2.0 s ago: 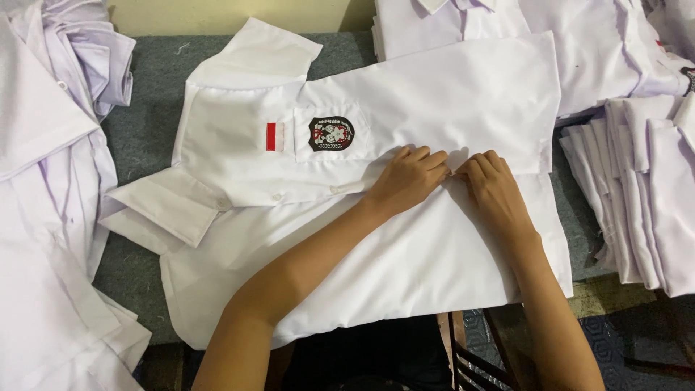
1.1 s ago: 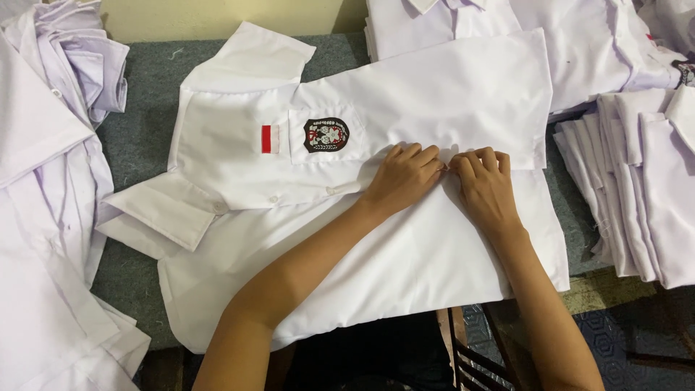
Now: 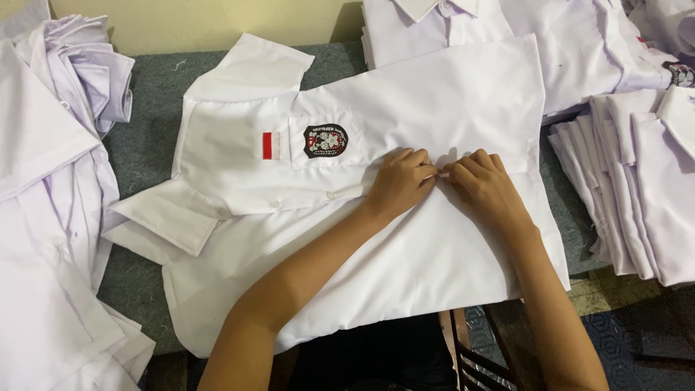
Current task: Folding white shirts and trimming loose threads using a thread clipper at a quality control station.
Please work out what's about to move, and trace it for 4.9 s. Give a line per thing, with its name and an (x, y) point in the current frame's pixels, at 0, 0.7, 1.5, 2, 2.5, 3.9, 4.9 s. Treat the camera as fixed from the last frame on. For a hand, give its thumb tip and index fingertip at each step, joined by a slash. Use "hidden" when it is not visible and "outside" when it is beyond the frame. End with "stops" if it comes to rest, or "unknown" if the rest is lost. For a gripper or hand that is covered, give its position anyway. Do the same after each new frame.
white short-sleeved shirt with badge: (331, 195) (333, 194) (331, 194) (331, 196) (335, 194) (315, 239) (311, 236)
left hand: (433, 176)/(431, 177) (475, 259)/(492, 219) (493, 332)/(512, 315) (411, 309)/(419, 262) (262, 301)/(269, 279) (106, 242)/(100, 242) (267, 329)/(280, 320)
right hand: (446, 176)/(446, 175) (538, 148)/(536, 159) (524, 147)/(535, 161) (522, 144)/(534, 159) (528, 145)/(535, 149) (543, 364)/(552, 353) (391, 182)/(388, 178)

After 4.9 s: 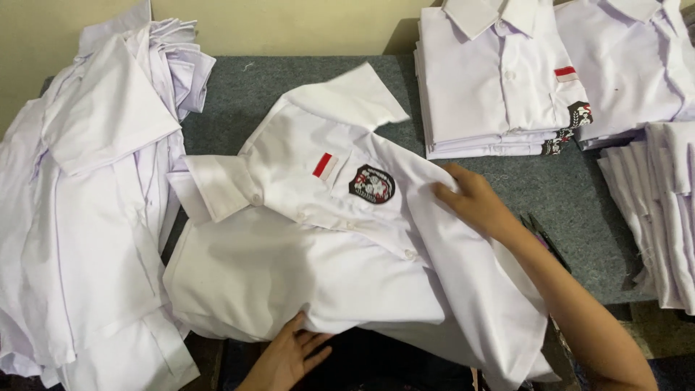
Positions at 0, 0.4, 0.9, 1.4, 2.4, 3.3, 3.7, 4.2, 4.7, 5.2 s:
white short-sleeved shirt with badge: (350, 231) (340, 297) (329, 317) (335, 317) (398, 254) (399, 257) (395, 253) (391, 234) stops
left hand: (302, 311)/(312, 307) (221, 333)/(189, 306) (138, 351)/(148, 337) (171, 306)/(168, 276) (237, 195)/(230, 181) (280, 193)/(274, 167) (318, 132)/(305, 133) (356, 92)/(355, 89) (377, 85)/(382, 90) (400, 84)/(399, 91)
right hand: (434, 187)/(431, 184) (501, 335)/(491, 312) (463, 224)/(468, 205) (516, 211)/(506, 217) (615, 199)/(614, 194) (528, 183)/(528, 166) (509, 129)/(518, 121) (445, 80)/(442, 74) (419, 83)/(416, 85) (418, 72)/(415, 82)

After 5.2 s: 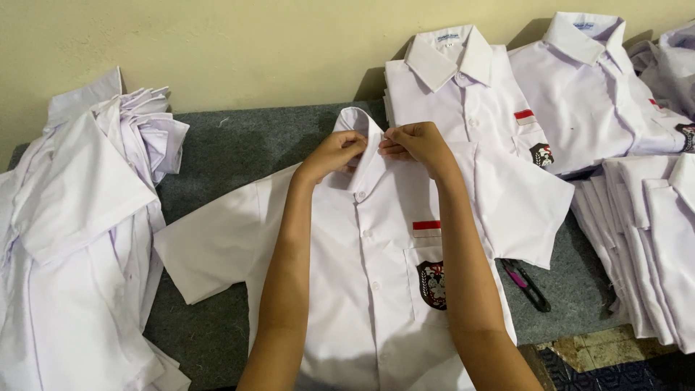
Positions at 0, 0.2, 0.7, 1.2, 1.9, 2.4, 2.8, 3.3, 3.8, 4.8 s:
left hand: (371, 141)/(371, 144) (381, 156)/(375, 149) (363, 124)/(348, 102) (362, 111)/(359, 114) (352, 113)/(354, 110) (360, 122)/(353, 110) (347, 132)/(333, 135) (339, 138)/(334, 141) (333, 123)/(335, 130) (334, 123)/(336, 132)
right hand: (386, 131)/(385, 137) (379, 130)/(388, 142) (388, 141)/(390, 141) (389, 141)/(389, 154) (375, 143)/(378, 143) (388, 167)/(402, 160) (403, 165)/(406, 153) (399, 157)/(387, 159) (367, 175)/(366, 160) (361, 154)/(354, 127)

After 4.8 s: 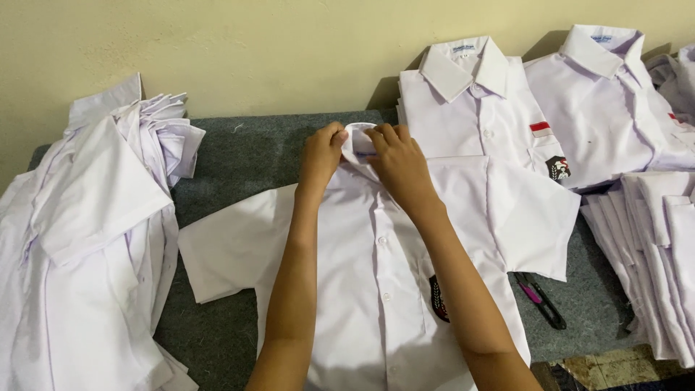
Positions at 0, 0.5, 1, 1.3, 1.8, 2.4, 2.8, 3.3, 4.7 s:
left hand: (347, 131)/(348, 141) (336, 132)/(346, 141) (352, 136)/(350, 148) (358, 126)/(350, 115) (345, 130)/(335, 146) (352, 157)/(355, 139) (353, 144)/(358, 148) (369, 147)/(354, 130) (341, 145)/(347, 133)
right hand: (373, 162)/(367, 136) (381, 146)/(384, 144) (383, 139)/(386, 139) (376, 154)/(374, 137) (388, 136)/(388, 137) (392, 130)/(394, 130) (390, 128)/(390, 127) (386, 131)/(388, 130) (366, 199)/(373, 201)

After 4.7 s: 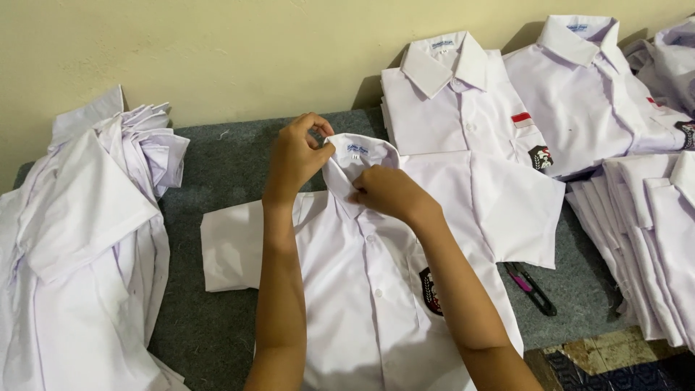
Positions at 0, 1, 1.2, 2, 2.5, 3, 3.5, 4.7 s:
white short-sleeved shirt with badge: (378, 292) (379, 292) (378, 294) (375, 325) outside (378, 321) (375, 313) (377, 297)
left hand: (326, 148)/(331, 136) (347, 138)/(349, 124) (322, 150)/(338, 153) (305, 205)/(293, 199) (303, 362)/(281, 368) (249, 212)/(244, 212) (217, 217)/(216, 217) (322, 171)/(321, 158)
right hand: (355, 200)/(363, 202) (385, 137)/(386, 129) (395, 132)/(398, 122) (436, 249)/(423, 213) (546, 360)/(509, 320) (439, 199)/(448, 181) (467, 169)/(483, 158) (372, 175)/(370, 163)

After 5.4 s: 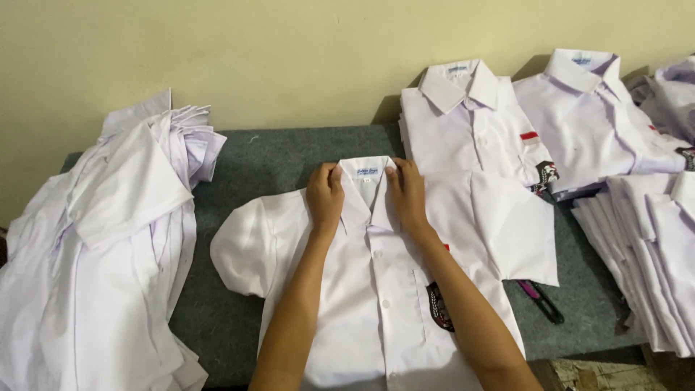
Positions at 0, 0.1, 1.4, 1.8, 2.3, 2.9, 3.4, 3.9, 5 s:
left hand: (339, 166)/(339, 168) (338, 165)/(340, 166) (339, 165)/(345, 169) (339, 170)/(333, 177) (336, 167)/(328, 172) (377, 190)/(368, 199) (374, 183)/(370, 202) (377, 189)/(369, 201) (377, 180)/(373, 190)
right hand: (389, 164)/(391, 161) (389, 164)/(392, 161) (391, 160)/(388, 156) (394, 167)/(401, 169) (392, 164)/(404, 165) (382, 202)/(394, 214) (372, 207)/(396, 189) (391, 215)/(396, 203) (383, 217)/(395, 227)

